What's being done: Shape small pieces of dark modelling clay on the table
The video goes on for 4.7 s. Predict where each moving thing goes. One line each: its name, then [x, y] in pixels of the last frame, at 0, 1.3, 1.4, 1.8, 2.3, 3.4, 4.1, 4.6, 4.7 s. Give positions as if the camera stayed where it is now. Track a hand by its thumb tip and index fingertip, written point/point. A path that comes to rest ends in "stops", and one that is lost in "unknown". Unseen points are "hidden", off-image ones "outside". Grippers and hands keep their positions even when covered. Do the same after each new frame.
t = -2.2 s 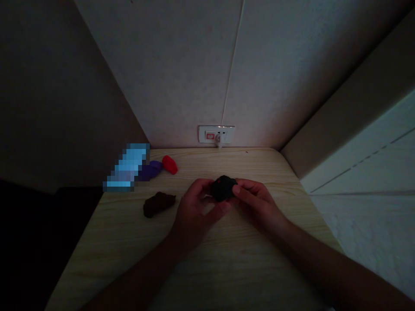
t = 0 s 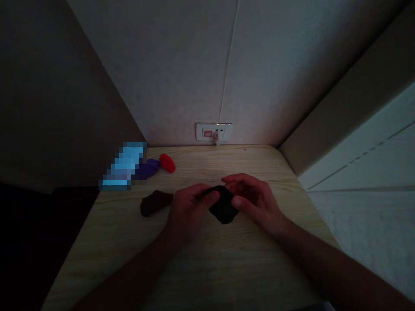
black modelling clay: [223, 204] [228, 207] [229, 209] [225, 213] [220, 209] [225, 203] [223, 189] stops
left hand: [221, 193]/[221, 196] [232, 202]/[227, 201] [232, 203]/[227, 204] [225, 193]/[221, 205] [220, 188]/[218, 197] [224, 196]/[221, 194] [221, 191]/[218, 184] [216, 187]/[214, 188] [212, 185]/[212, 189]
right hand: [229, 199]/[225, 186] [224, 197]/[227, 192] [226, 194]/[230, 198] [226, 195]/[233, 204] [227, 193]/[230, 201] [231, 193]/[233, 203] [218, 211]/[221, 176] [218, 210]/[218, 183] [218, 212]/[218, 182]

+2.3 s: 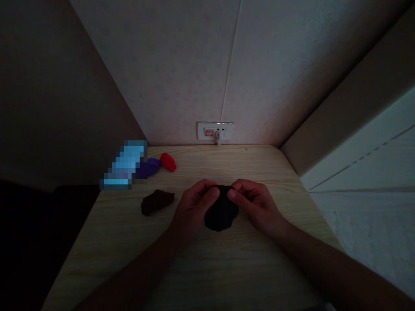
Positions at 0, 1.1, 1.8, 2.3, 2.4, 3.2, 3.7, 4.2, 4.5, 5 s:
black modelling clay: [221, 209] [226, 202] [224, 189] [224, 191] [224, 191] [221, 188] [228, 194] [225, 195] [221, 195] [227, 202]
left hand: [221, 188]/[218, 196] [225, 195]/[222, 193] [222, 191]/[219, 184] [217, 187]/[215, 188] [213, 184]/[213, 189] [227, 200]/[213, 174] [225, 196]/[221, 197] [219, 187]/[216, 192] [215, 184]/[212, 190] [228, 198]/[224, 195]
right hand: [228, 193]/[231, 201] [233, 193]/[234, 202] [219, 211]/[223, 175] [219, 210]/[219, 182] [219, 212]/[219, 182] [228, 191]/[227, 183] [235, 190]/[235, 195] [233, 184]/[231, 195] [234, 183]/[230, 195] [232, 185]/[235, 199]

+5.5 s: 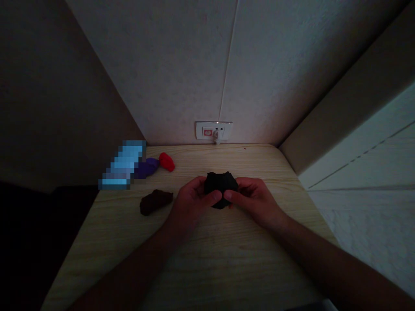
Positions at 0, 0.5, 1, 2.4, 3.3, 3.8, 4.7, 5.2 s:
black modelling clay: [220, 188] [223, 193] [223, 188] [216, 187] [224, 185] [222, 183] [228, 201] [224, 202]
left hand: [221, 190]/[216, 184] [220, 193]/[226, 194] [217, 184]/[220, 186] [223, 190]/[222, 183] [223, 191]/[224, 182] [223, 192]/[222, 184] [229, 201]/[228, 200] [225, 194]/[224, 198]
right hand: [223, 197]/[223, 196] [235, 185]/[230, 200] [230, 196]/[225, 195] [232, 184]/[229, 197] [229, 185]/[227, 193] [232, 189]/[231, 192] [225, 194]/[227, 196] [224, 194]/[226, 196]

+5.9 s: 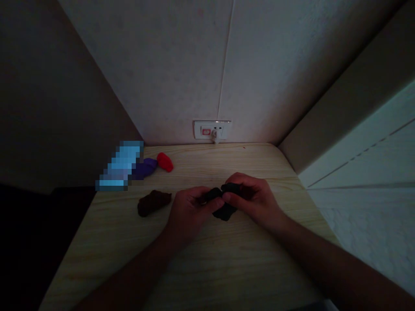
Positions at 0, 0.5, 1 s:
black modelling clay: [225, 201] [213, 181] [218, 181]
left hand: [227, 200]/[222, 200] [212, 181]/[212, 176] [224, 198]/[222, 199]

